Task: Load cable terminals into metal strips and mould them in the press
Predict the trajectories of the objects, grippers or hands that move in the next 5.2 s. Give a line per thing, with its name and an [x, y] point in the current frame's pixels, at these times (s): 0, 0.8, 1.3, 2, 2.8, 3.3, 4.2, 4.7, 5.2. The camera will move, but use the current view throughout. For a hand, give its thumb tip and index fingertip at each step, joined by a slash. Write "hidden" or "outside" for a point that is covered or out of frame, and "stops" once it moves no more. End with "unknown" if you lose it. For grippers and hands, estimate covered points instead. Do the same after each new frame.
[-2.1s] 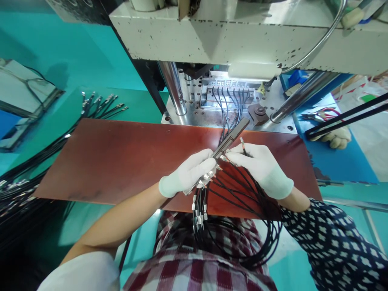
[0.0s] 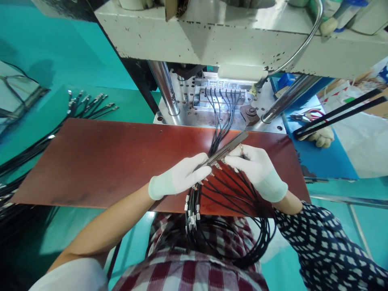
black cable bundle with bare terminals: [262, 228] [259, 224] [257, 223] [256, 220] [249, 226] [246, 232] [238, 239] [234, 241] [231, 241]
right hand: [226, 157]/[238, 166] [233, 149]/[239, 164] [237, 151]/[234, 162] [240, 153]/[240, 158] [230, 161]/[233, 160] [223, 164]/[227, 164] [215, 168]/[222, 177] [209, 175]/[216, 180] [207, 177]/[212, 179]

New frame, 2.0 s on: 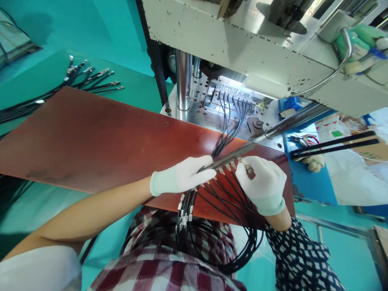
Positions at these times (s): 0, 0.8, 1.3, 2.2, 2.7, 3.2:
black cable bundle with bare terminals: [252, 231] [246, 237] [242, 242] [232, 247] [229, 249] [226, 248]
right hand: [244, 163]/[243, 168] [234, 168]/[236, 168] [227, 170]/[230, 171] [218, 172]/[222, 182] [211, 178]/[216, 184] [208, 180]/[213, 183]

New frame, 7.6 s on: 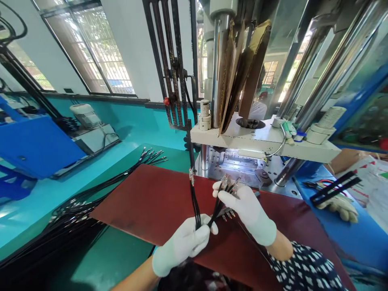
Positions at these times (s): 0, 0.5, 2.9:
long metal strip: [229, 209] [229, 209] [240, 201]
black cable bundle with bare terminals: [261, 255] [261, 255] outside
black cable bundle with moulded ends: [203, 224] [201, 225] [170, 204]
left hand: [208, 225]/[216, 233] [204, 224]/[211, 234] [232, 199]/[229, 197]
right hand: [215, 191]/[210, 187] [214, 184]/[209, 192] outside

